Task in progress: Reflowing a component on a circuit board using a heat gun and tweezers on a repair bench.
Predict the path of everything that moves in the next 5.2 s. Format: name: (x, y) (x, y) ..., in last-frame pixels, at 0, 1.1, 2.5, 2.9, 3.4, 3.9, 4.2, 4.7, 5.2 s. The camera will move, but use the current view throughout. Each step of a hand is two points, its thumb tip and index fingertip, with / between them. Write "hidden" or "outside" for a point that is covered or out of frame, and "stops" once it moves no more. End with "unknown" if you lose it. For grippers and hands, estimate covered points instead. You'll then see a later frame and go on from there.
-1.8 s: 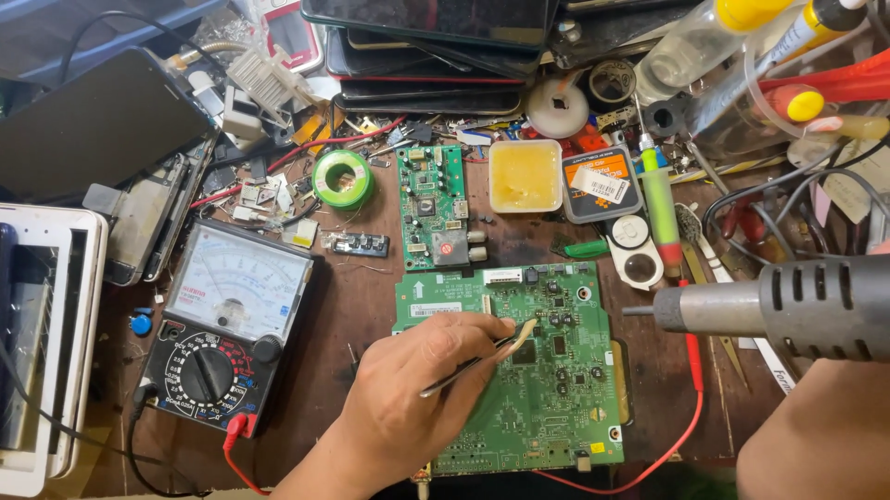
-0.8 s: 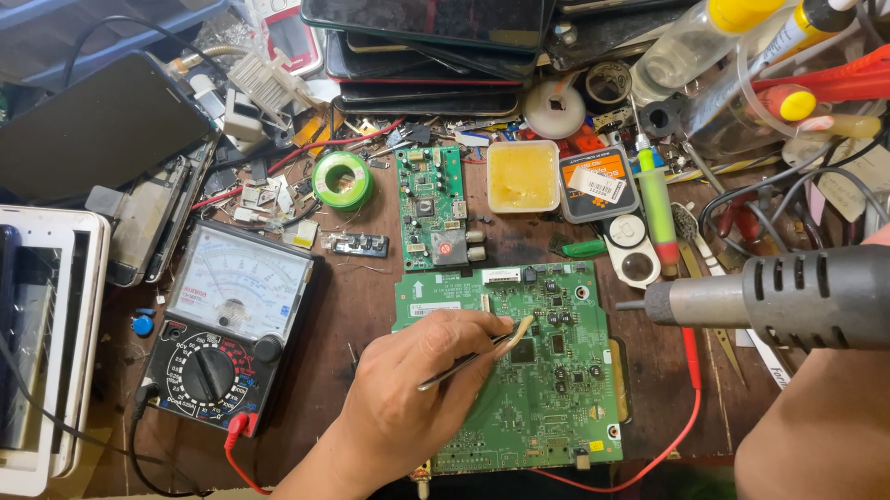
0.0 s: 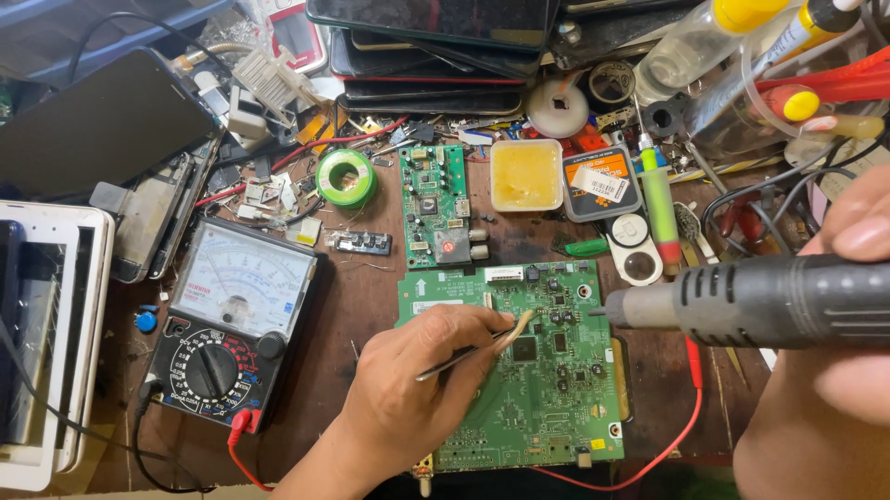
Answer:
black heat gun: (772, 303) (757, 289) (746, 288) stops
right hand: (846, 389)/(836, 253) (788, 296)/(690, 299) (775, 296)/(675, 280) (789, 303)/(682, 302) (777, 287)/(673, 286) (767, 282)/(671, 287) (779, 284)/(670, 285) (796, 304)/(692, 304) (770, 283)/(671, 282)

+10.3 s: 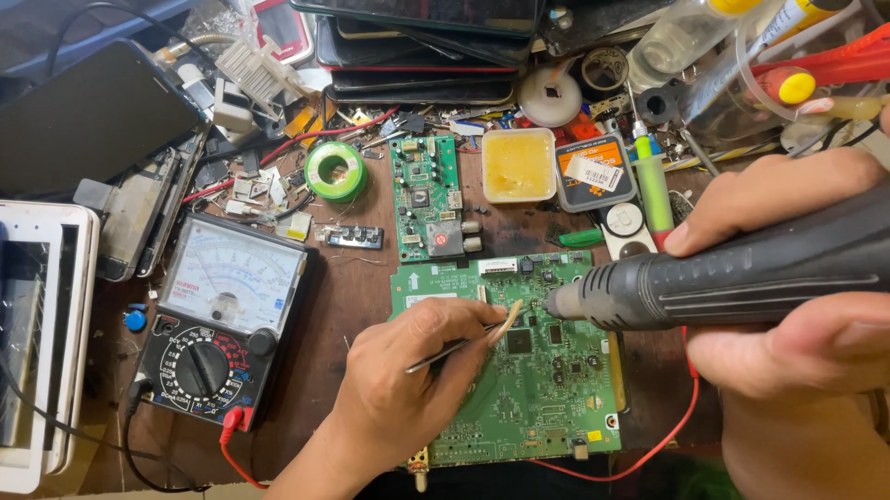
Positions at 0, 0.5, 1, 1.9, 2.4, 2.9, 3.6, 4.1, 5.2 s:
black heat gun: (744, 276) (750, 273) (766, 276) (757, 276) stops
right hand: (850, 316)/(708, 263) (863, 305)/(708, 258) (888, 310)/(741, 246) (881, 310)/(732, 247) (881, 310)/(732, 247) (884, 315)/(731, 245) (880, 308)/(729, 248) (886, 312)/(733, 244) (872, 308)/(728, 246)

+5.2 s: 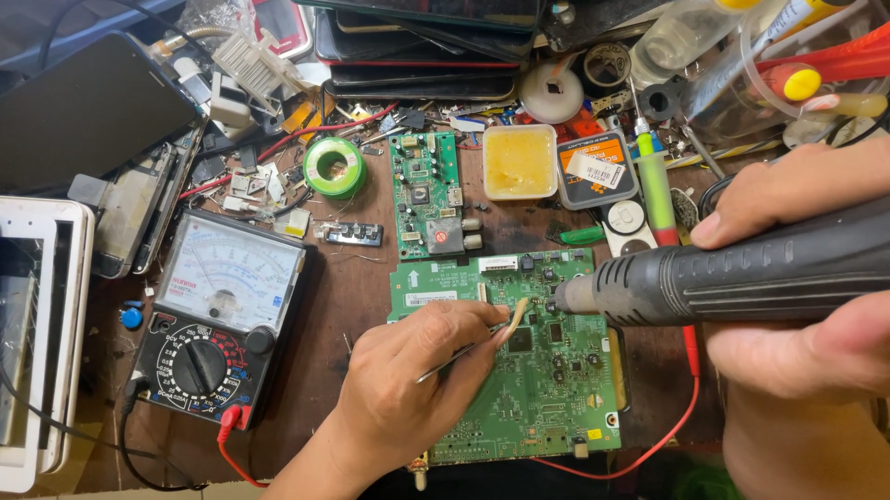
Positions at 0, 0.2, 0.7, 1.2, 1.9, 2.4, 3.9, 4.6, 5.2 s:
right hand: (880, 310)/(730, 246) (879, 308)/(724, 248) (872, 308)/(711, 251) (861, 303)/(706, 257) (861, 311)/(711, 256) (858, 306)/(705, 261) (859, 322)/(724, 268) (857, 311)/(707, 260) (856, 316)/(731, 265)

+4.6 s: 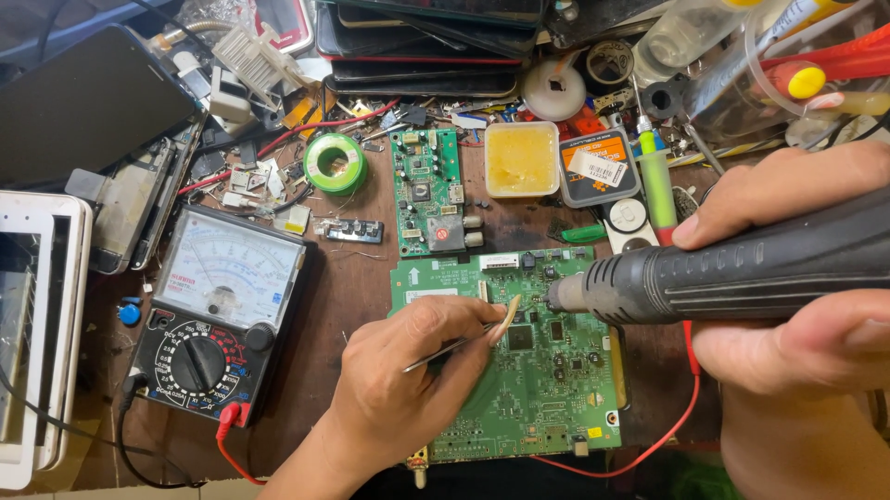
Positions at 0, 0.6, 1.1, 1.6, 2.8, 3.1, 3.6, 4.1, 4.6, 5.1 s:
right hand: (865, 310)/(709, 258) (863, 315)/(734, 264) (863, 315)/(717, 271) (864, 309)/(717, 264) (857, 311)/(708, 263) (860, 308)/(704, 258) (859, 308)/(721, 269) (866, 305)/(702, 254) stops

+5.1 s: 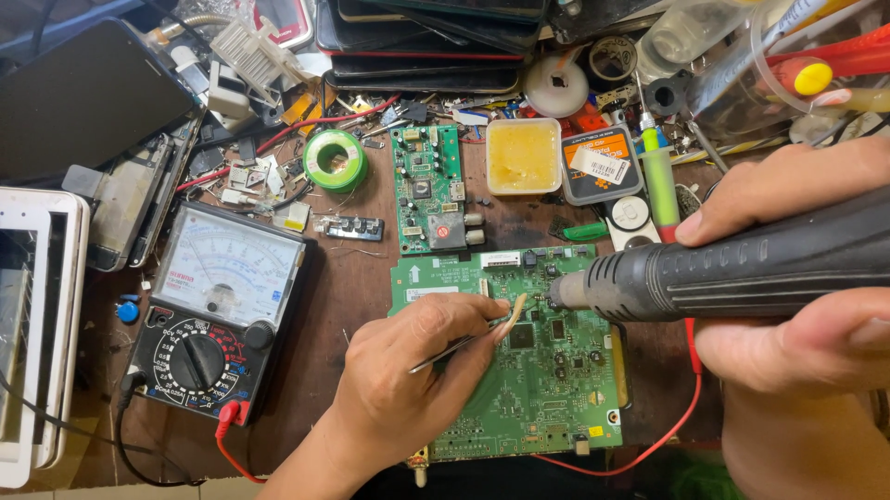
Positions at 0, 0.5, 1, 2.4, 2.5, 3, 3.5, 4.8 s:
black heat gun: (750, 269) (749, 270) (750, 270) (750, 268) (750, 268) (749, 268) (748, 268) (806, 260)
left hand: (499, 331)/(482, 334) (499, 330)/(483, 335) (497, 330)/(487, 332) (498, 330)/(483, 334) (498, 329)/(483, 335) (498, 329)/(483, 335) (499, 332)/(487, 328) (496, 337)/(489, 315)
right hand: (873, 307)/(712, 252) (870, 310)/(713, 259) (875, 311)/(717, 264) (866, 311)/(733, 264) (867, 312)/(741, 257) (870, 310)/(725, 269) (875, 303)/(714, 261) (784, 249)/(738, 254)

